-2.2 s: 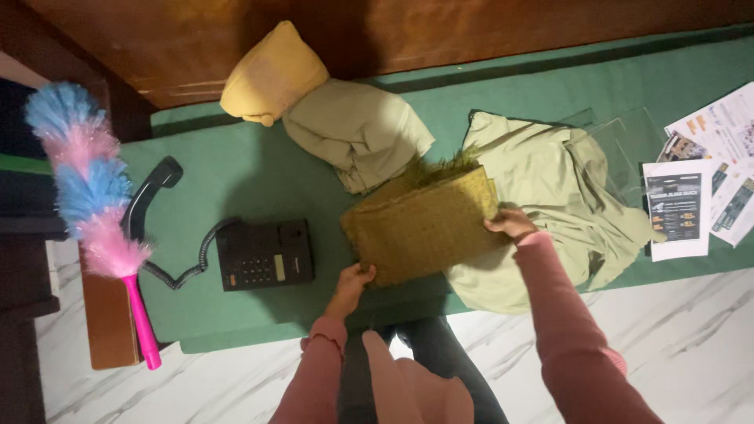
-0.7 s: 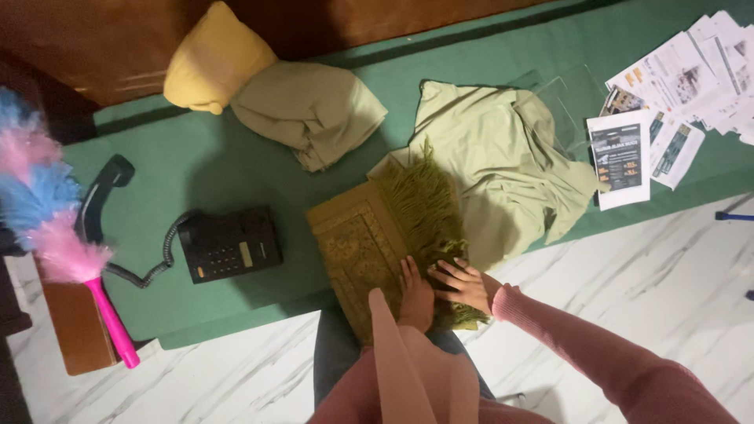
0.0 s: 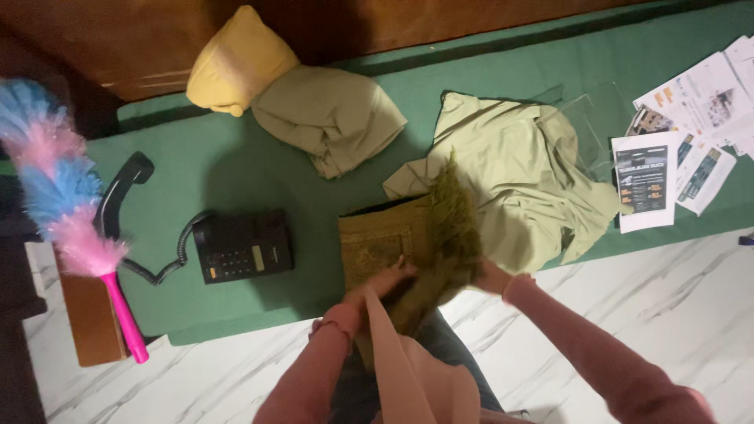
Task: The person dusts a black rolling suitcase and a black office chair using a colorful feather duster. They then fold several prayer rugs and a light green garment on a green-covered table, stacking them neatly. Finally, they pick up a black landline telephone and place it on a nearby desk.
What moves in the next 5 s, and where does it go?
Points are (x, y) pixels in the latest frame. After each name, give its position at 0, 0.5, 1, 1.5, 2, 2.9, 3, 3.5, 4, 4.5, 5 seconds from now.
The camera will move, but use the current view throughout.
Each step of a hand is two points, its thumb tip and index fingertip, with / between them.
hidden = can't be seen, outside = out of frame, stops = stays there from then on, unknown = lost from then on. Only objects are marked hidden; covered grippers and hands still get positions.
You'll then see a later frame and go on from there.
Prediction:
olive-green fringed prayer rug: (406, 250) (407, 242) (403, 228) (410, 232) (385, 293) outside outside outside outside outside outside
left hand: (406, 270)/(412, 269) (347, 260)/(365, 261) (351, 242)/(347, 250) (365, 231)/(339, 232) (326, 299)/(337, 289) outside outside outside outside outside outside
right hand: (457, 278)/(452, 262) (456, 217)/(456, 213) (381, 280)/(381, 240) (442, 234)/(477, 211) (451, 232)/(453, 226) outside outside outside outside outside outside

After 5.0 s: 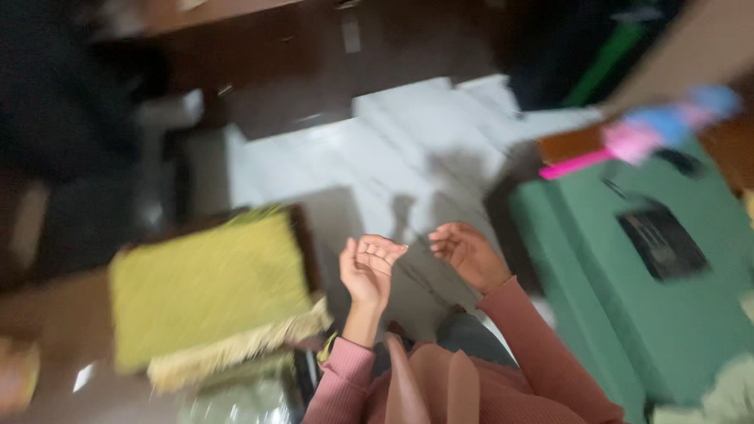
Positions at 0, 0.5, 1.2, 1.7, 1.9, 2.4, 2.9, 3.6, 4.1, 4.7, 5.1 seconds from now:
small light green garment with ties: outside outside outside outside outside outside outside outside (743, 376) outside outside
left hand: (350, 239)/(381, 245) (602, 265)/(651, 318) outside outside outside outside outside outside (717, 368)/(678, 327) outside outside
right hand: (458, 228)/(443, 231) outside outside outside outside outside outside outside outside outside outside

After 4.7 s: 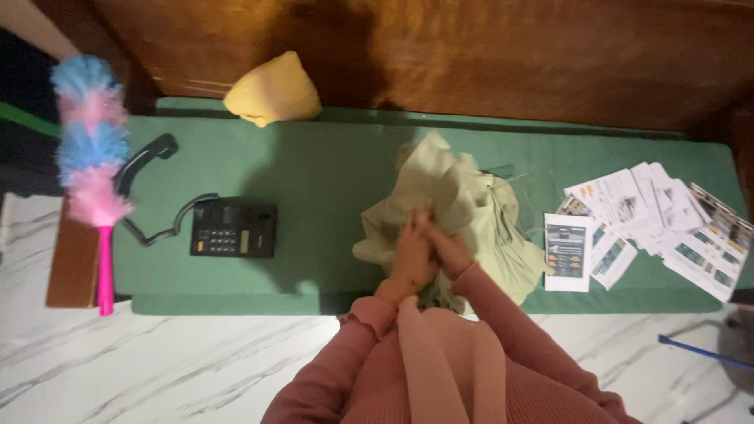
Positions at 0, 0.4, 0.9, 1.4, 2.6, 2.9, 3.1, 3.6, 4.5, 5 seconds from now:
small light green garment with ties: (431, 194) (442, 216) (420, 271) (334, 163) (324, 215) (312, 162) (306, 171) (322, 218) (323, 218) (326, 213)
left hand: (435, 252)/(429, 219) (370, 216)/(343, 176) (409, 220)/(416, 179) (243, 117)/(244, 106) (306, 233)/(279, 240) (300, 209)/(292, 200) (338, 242)/(336, 215) (332, 284)/(326, 295) (327, 272)/(327, 278) (338, 263)/(335, 273)
right hand: (426, 224)/(421, 229) (468, 215)/(457, 203) (445, 240)/(437, 218) (443, 145)/(436, 129) (357, 200)/(371, 187) (370, 174)/(364, 166) (387, 159)/(383, 151) (329, 194)/(331, 188) (383, 252)/(349, 245) (393, 266)/(350, 242)

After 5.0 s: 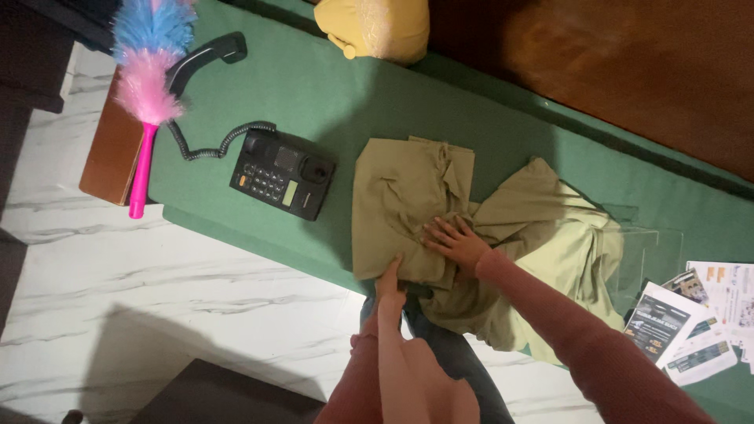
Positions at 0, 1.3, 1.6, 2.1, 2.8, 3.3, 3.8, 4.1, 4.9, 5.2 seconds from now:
small light green garment with ties: (410, 210) (425, 191) (427, 187) (425, 208) (435, 230) stops
large light green garment: (536, 253) (536, 253) (536, 253) (541, 277) (572, 310) (637, 360) outside outside outside outside
left hand: (399, 255)/(392, 257) (417, 249)/(428, 212) (412, 245)/(419, 211) (409, 241)/(396, 211) (453, 255)/(444, 257) (605, 284)/(617, 287) outside outside outside outside
right hand: (461, 283)/(422, 239) (470, 205)/(482, 204) (424, 224)/(427, 196) (494, 255)/(523, 242) (613, 367)/(607, 347) outside outside outside outside outside

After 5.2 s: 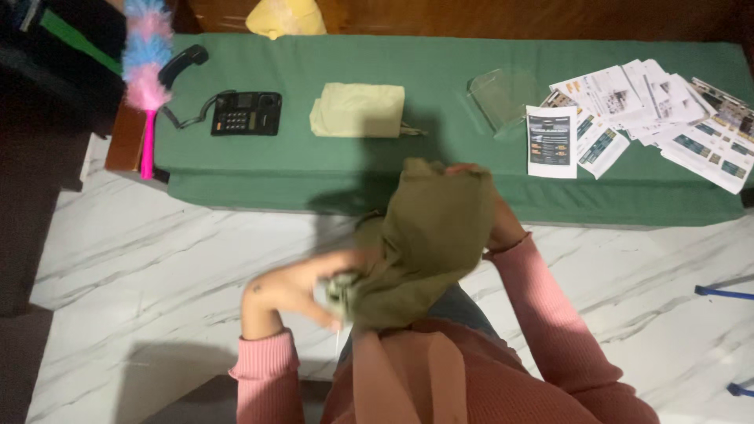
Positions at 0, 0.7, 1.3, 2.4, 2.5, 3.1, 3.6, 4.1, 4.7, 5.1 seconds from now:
large light green garment: (418, 247) (427, 274) (423, 243) (384, 246) (393, 262) (404, 81) (435, 56) outside (413, 120) outside
left hand: (336, 336)/(379, 273) (352, 282)/(372, 306) (339, 253)/(342, 250) (329, 257)/(335, 246) (325, 245)/(333, 236) (312, 12)/(319, 15) (329, 96)/(333, 72) outside (364, 159)/(371, 168) outside
right hand: (461, 194)/(452, 180) (517, 209)/(499, 194) (567, 256)/(545, 249) (496, 230)/(454, 245) (512, 234)/(486, 246) (517, 10)/(518, 2) (576, 103)/(573, 69) outside (500, 127)/(491, 131) outside

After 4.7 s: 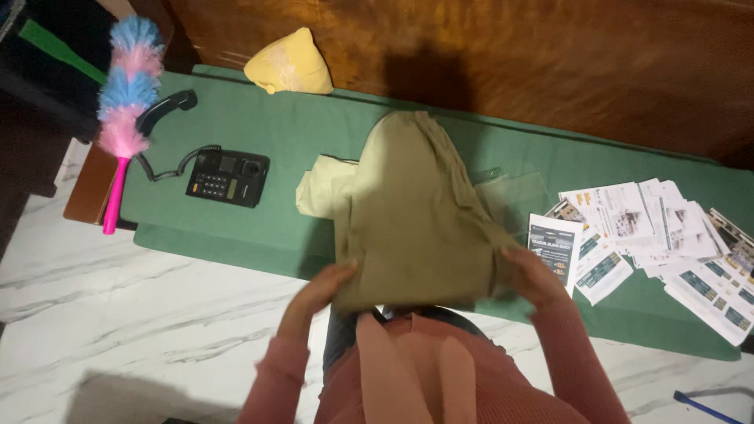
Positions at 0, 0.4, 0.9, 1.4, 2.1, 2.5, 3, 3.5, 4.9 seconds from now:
large light green garment: (415, 224) (426, 98) (409, 220) (399, 218) (381, 204) (378, 170) (393, 176) (380, 204) (369, 202)
left hand: (353, 261)/(360, 264) (316, 74)/(331, 64) (334, 318)/(345, 314) (321, 220)/(325, 212) (348, 239)/(368, 245) (374, 175)/(381, 183) (345, 149)/(356, 151) (333, 224)/(345, 217) (334, 205)/(315, 203)
right hand: (509, 250)/(498, 245) (601, 73)/(588, 63) (514, 295)/(501, 279) (476, 201)/(472, 201) (421, 232)/(415, 237) (441, 203)/(449, 192) (476, 134)/(428, 138) (418, 197)/(413, 200) (399, 209)/(406, 219)

